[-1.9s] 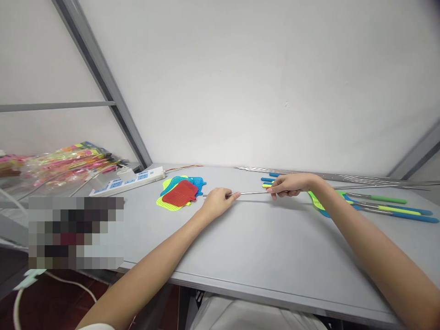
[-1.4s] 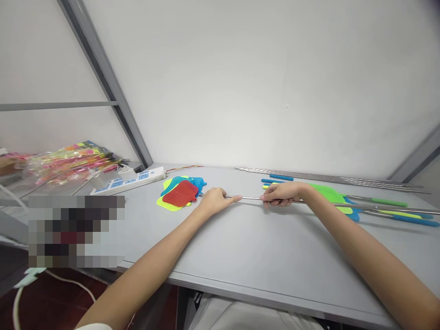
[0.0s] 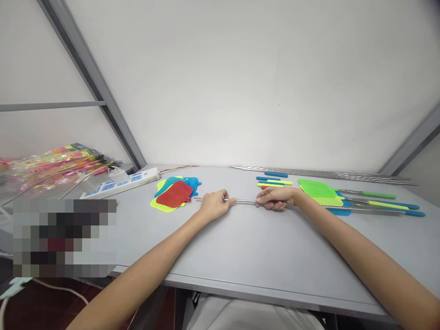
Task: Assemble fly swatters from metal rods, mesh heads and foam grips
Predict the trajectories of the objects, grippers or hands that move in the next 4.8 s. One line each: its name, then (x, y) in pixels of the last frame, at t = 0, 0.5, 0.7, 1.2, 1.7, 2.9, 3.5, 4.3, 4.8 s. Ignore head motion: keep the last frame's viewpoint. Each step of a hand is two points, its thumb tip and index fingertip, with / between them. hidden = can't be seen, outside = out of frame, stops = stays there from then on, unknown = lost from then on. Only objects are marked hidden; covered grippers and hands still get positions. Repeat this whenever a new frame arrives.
left hand: (236, 199)/(228, 200) (235, 199)/(228, 201) (234, 199)/(228, 200) (234, 199)/(230, 199) (235, 197)/(221, 202) (235, 198)/(217, 206) (234, 198)/(219, 207) (235, 198)/(223, 208) (236, 197)/(217, 204)

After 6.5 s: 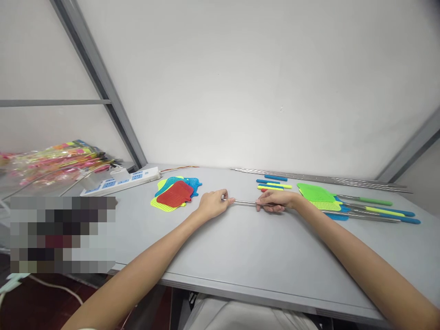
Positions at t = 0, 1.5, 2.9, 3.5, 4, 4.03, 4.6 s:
left hand: (234, 199)/(227, 201) (216, 193)/(213, 198) (215, 193)/(210, 201) (220, 194)/(214, 200) (223, 194)/(216, 201) (223, 194)/(216, 201) (227, 197)/(219, 204)
right hand: (259, 202)/(259, 212) (258, 200)/(255, 208) (260, 201)/(269, 208) (262, 201)/(272, 208) stops

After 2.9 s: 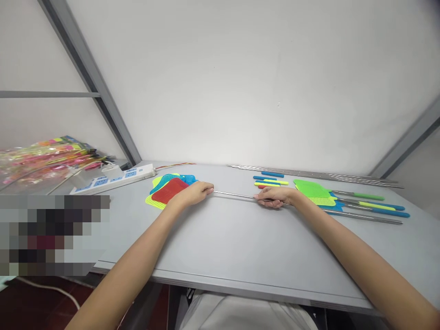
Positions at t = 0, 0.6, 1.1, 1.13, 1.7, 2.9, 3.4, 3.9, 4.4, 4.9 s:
left hand: (211, 191)/(207, 198) (217, 191)/(210, 198) (220, 191)/(212, 198) (220, 191)/(213, 198) (224, 194)/(216, 201) (219, 189)/(208, 195) (221, 189)/(211, 194) (222, 190)/(213, 195) (225, 191)/(215, 196) (227, 193)/(217, 198)

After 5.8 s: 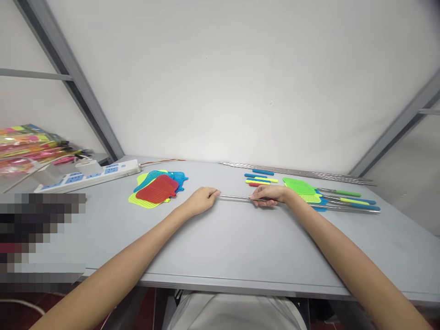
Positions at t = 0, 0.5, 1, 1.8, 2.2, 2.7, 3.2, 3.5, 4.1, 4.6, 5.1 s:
left hand: (220, 192)/(211, 201) (218, 191)/(215, 200) (219, 191)/(216, 199) (219, 192)/(213, 201) (221, 196)/(215, 205) (221, 197)/(215, 206) (223, 199)/(217, 208) (224, 200)/(218, 208) (224, 200)/(219, 209) (224, 197)/(217, 207) (217, 195)/(207, 202)
right hand: (252, 198)/(258, 207) (250, 199)/(253, 204) (251, 200)/(254, 203) (249, 199)/(249, 205) (249, 200)/(248, 207) (249, 201)/(249, 208) (249, 204)/(250, 211) (249, 204)/(250, 212) (248, 204)/(249, 212) (247, 202)/(247, 211) (247, 201)/(246, 209)

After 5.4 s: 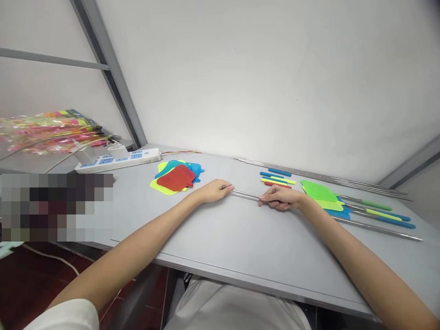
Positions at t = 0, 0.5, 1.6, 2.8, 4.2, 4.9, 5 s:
long thin metal rod: (287, 205) (289, 206) (289, 207) (297, 211) (288, 220) (290, 227) (290, 228)
left hand: (234, 189)/(223, 193) (237, 191)/(227, 196) (237, 186)/(227, 195) (235, 186)/(222, 192) (265, 223)/(248, 214) (264, 219)/(246, 219) (263, 218)/(245, 219)
right hand: (263, 198)/(261, 207) (263, 200)/(262, 208) (262, 198)/(260, 206) (277, 201)/(276, 210) (263, 209)/(265, 223) (260, 210)/(267, 224) (260, 210)/(265, 225)

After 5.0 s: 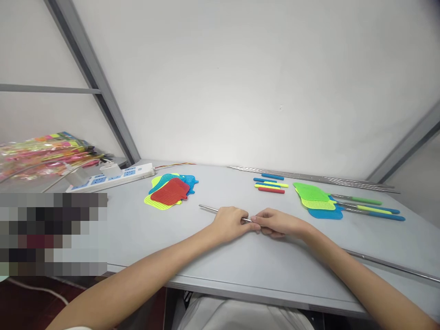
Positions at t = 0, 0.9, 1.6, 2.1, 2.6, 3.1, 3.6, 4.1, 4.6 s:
long thin metal rod: (285, 233) (270, 216) (273, 218) (276, 222) (274, 222) (273, 220) (274, 218) stops
left hand: (258, 226)/(242, 228) (250, 216)/(246, 218) (246, 217)/(243, 217) (252, 219)/(243, 221) (248, 216)/(241, 225) (250, 214)/(240, 220) (247, 213)/(225, 217) (245, 212)/(226, 219) (247, 211)/(228, 222)
right hand: (254, 217)/(260, 232) (276, 215)/(284, 225) (273, 215)/(282, 227) (269, 219)/(280, 232) (267, 218)/(277, 231) (269, 216)/(275, 230) stops

